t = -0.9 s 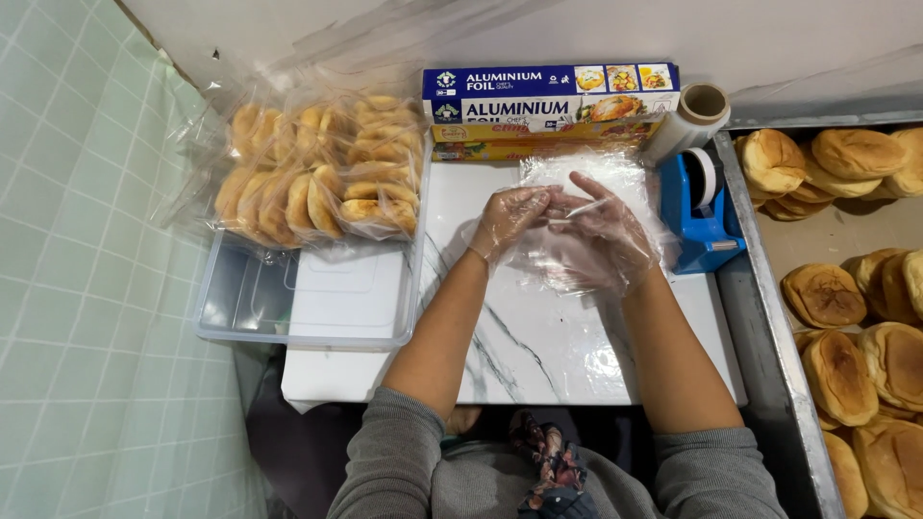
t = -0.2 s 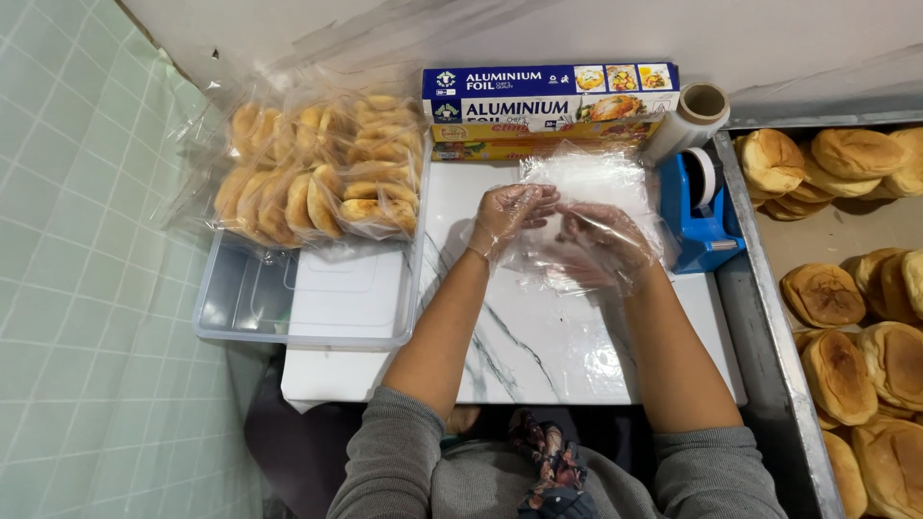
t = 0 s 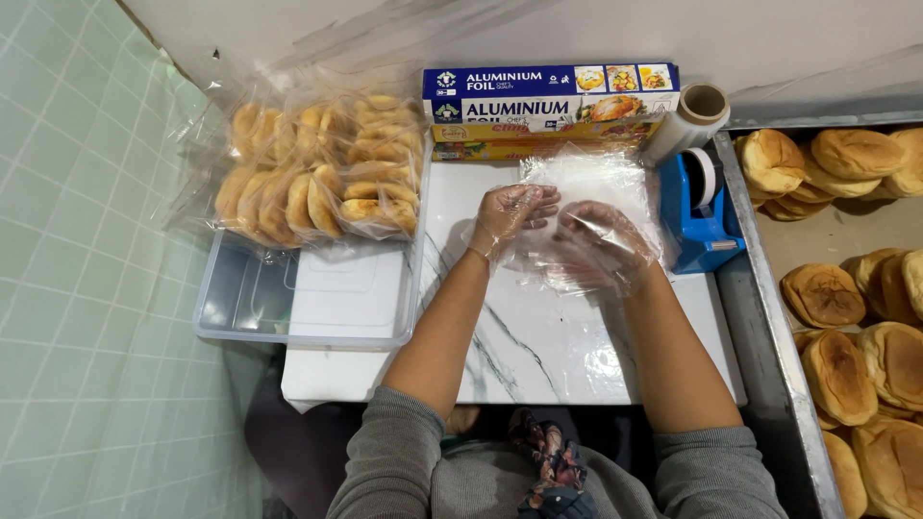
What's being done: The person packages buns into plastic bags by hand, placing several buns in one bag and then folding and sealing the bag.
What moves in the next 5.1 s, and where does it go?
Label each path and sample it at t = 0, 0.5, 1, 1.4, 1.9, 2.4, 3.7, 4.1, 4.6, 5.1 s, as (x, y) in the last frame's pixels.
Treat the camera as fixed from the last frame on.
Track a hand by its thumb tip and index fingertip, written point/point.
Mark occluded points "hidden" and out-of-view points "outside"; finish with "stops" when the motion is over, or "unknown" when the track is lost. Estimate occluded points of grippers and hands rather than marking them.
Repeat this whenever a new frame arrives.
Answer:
clear empty plastic bag: (581, 242) (575, 248) (568, 255) (579, 241) (581, 247) (583, 245) (566, 252) stops
left hand: (542, 187)/(552, 186) (543, 188)/(551, 188) (561, 197)/(572, 199) (557, 186)/(561, 185) (561, 205)/(557, 165) (570, 223)/(566, 182) (550, 194)/(555, 191) (556, 195)/(559, 193) (550, 189)/(555, 187) (545, 183)/(549, 182)
right hand: (574, 235)/(560, 220) (594, 228)/(567, 201) (562, 261)/(543, 236) (591, 238)/(580, 170) (580, 235)/(560, 184) (579, 237)/(568, 174) (576, 245)/(558, 196) (579, 243)/(563, 206) (569, 243)/(560, 213) (572, 228)/(559, 201)

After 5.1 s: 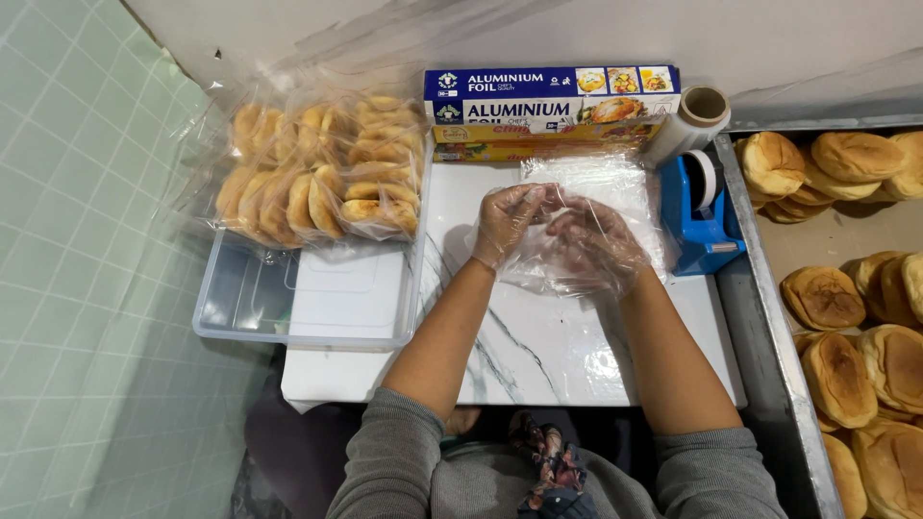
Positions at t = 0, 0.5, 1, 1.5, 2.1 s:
right hand: (572, 230)/(559, 202) (560, 244)/(551, 240) (577, 229)/(564, 196) (580, 234)/(573, 238) (594, 228)/(588, 192)

